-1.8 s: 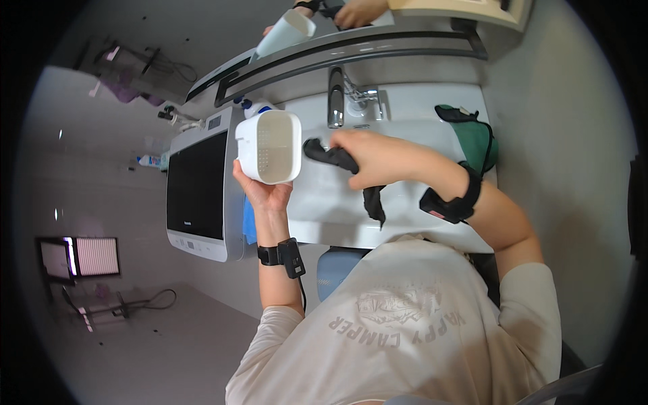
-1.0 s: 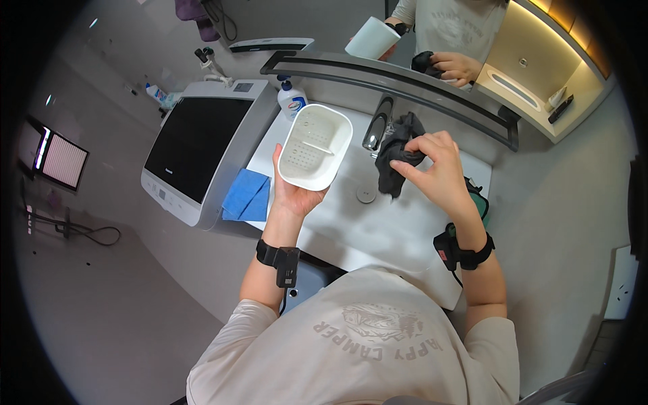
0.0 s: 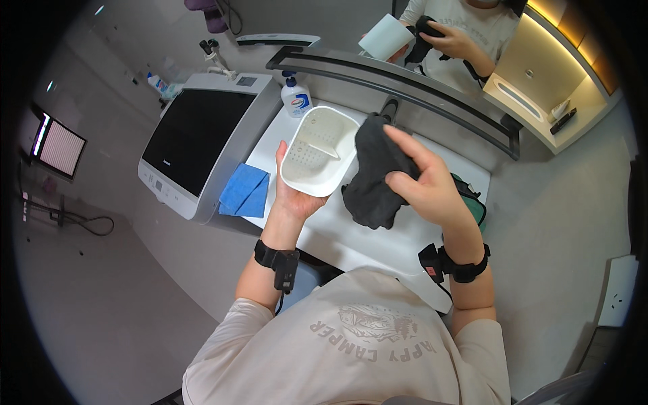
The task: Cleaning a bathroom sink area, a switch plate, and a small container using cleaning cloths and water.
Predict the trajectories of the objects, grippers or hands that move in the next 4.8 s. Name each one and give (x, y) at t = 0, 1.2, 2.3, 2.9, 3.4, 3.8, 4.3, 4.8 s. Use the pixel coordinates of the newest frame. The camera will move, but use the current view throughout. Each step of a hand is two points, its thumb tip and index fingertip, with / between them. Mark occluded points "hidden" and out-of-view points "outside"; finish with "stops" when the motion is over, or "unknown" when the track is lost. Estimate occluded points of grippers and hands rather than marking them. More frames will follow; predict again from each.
white plastic holder with hooks: (319, 152) (332, 149) (322, 148) (302, 140) (296, 121) (305, 126) (295, 116) (315, 126)
dark gray cleaning cloth: (377, 174) (363, 194) (369, 195) (408, 180) (366, 142) (372, 81) (347, 131) (353, 165)
left hand: (280, 141)/(322, 133) (299, 140)/(325, 136) (283, 135)/(312, 130) (272, 137)/(309, 125) (281, 139)/(333, 140) (302, 144)/(341, 166) (294, 146)/(337, 142) (295, 145)/(345, 138)
right hand: (387, 173)/(376, 132) (331, 167)/(321, 163) (351, 177)/(345, 150) (393, 147)/(388, 144) (329, 196)/(374, 107) (373, 97)/(369, 66) (331, 182)/(315, 179) (360, 215)/(352, 205)

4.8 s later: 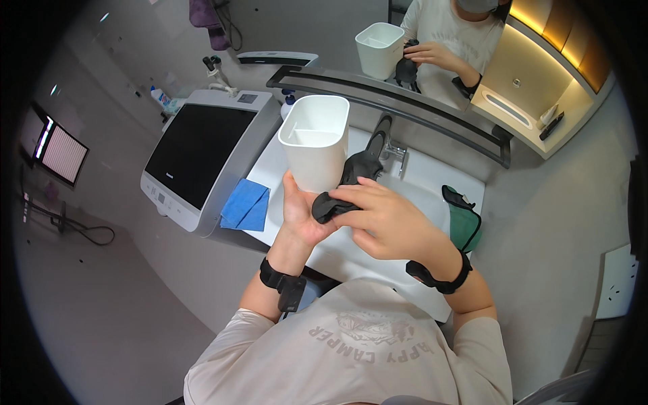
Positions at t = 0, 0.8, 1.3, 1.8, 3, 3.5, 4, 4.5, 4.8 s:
white plastic holder with hooks: (315, 142) (391, 126) (349, 130) (391, 133) (420, 163) (440, 205) (450, 139) (390, 148) (366, 139)
dark gray cleaning cloth: (350, 178) (341, 192) (380, 120) (302, 167) (396, 203) (334, 178) (356, 198) (356, 203) (351, 209)
left hand: (295, 160)/(342, 154) (333, 179)/(319, 160) (363, 162)/(387, 135) (287, 167)/(291, 145) (381, 229)/(378, 223) (326, 173)/(347, 151) (345, 176)/(362, 166) (359, 167)/(359, 160) (355, 173)/(362, 171)
right hand: (356, 226)/(349, 216) (403, 120)/(415, 109) (392, 128)/(396, 123) (427, 139)/(426, 116) (464, 208)/(451, 126) (513, 216)/(448, 134) (509, 131)/(468, 93) (422, 123)/(424, 120) (446, 142)/(443, 118)

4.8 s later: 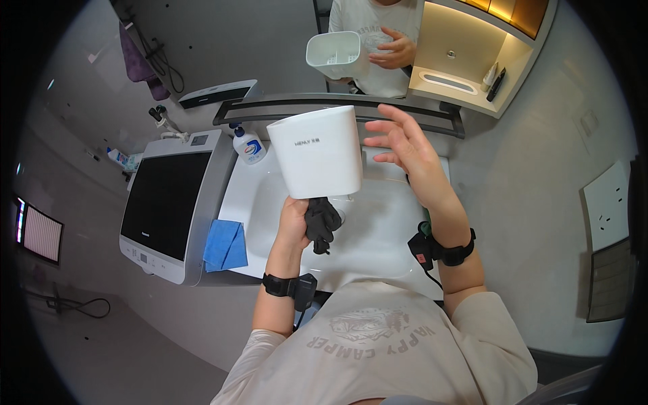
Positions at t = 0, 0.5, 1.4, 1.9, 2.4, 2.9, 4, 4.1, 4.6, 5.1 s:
white plastic holder with hooks: (316, 152) (335, 129) (386, 159) (395, 164) (390, 173) (402, 161) (411, 172) (410, 179) (434, 208) (467, 140)
dark gray cleaning cloth: (321, 223) (331, 224) (340, 233) (333, 188) (338, 204) (352, 195) (332, 222) (352, 226) (391, 219) (431, 211)
left hand: (314, 187)/(321, 183) (329, 179)/(337, 179) (323, 179)/(338, 189) (322, 206)/(315, 143) (342, 193)/(336, 171) (366, 212)/(351, 169) (366, 236)/(330, 167) (382, 249)/(348, 159) (411, 240)/(412, 170) (474, 196)/(472, 141)
right hand: (389, 134)/(382, 111) (385, 166)/(374, 158) (432, 124)/(414, 128) (442, 135)/(421, 134) (418, 153)/(414, 151) (434, 143)/(429, 142) (391, 230)/(413, 234) (393, 242)/(413, 244) (413, 269)/(431, 275) (494, 268)/(517, 261)

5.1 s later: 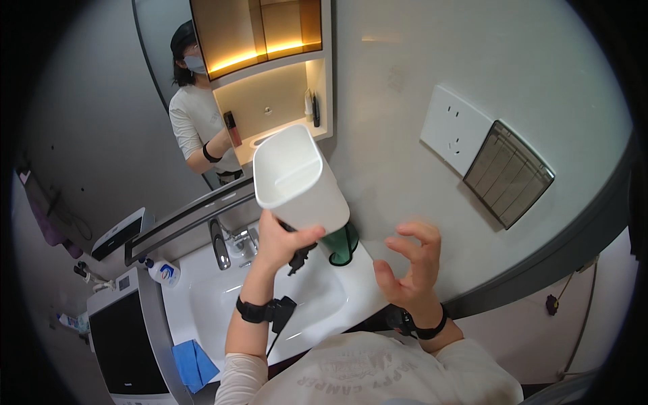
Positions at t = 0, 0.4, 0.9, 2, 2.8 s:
white plastic holder with hooks: (300, 182) (320, 96) (342, 84) (356, 93) (368, 93)
dark gray cleaning cloth: (301, 255) (300, 176) (318, 154) (340, 167) (353, 248)
left hand: (324, 222)/(304, 180) (294, 124)/(318, 127) (358, 95)/(339, 93) (384, 130)/(342, 85) (326, 241)/(331, 221)
right hand: (377, 262)/(388, 245) (384, 254)/(388, 241) (380, 266)/(383, 255) (383, 271)/(383, 265) (350, 261)/(356, 233)

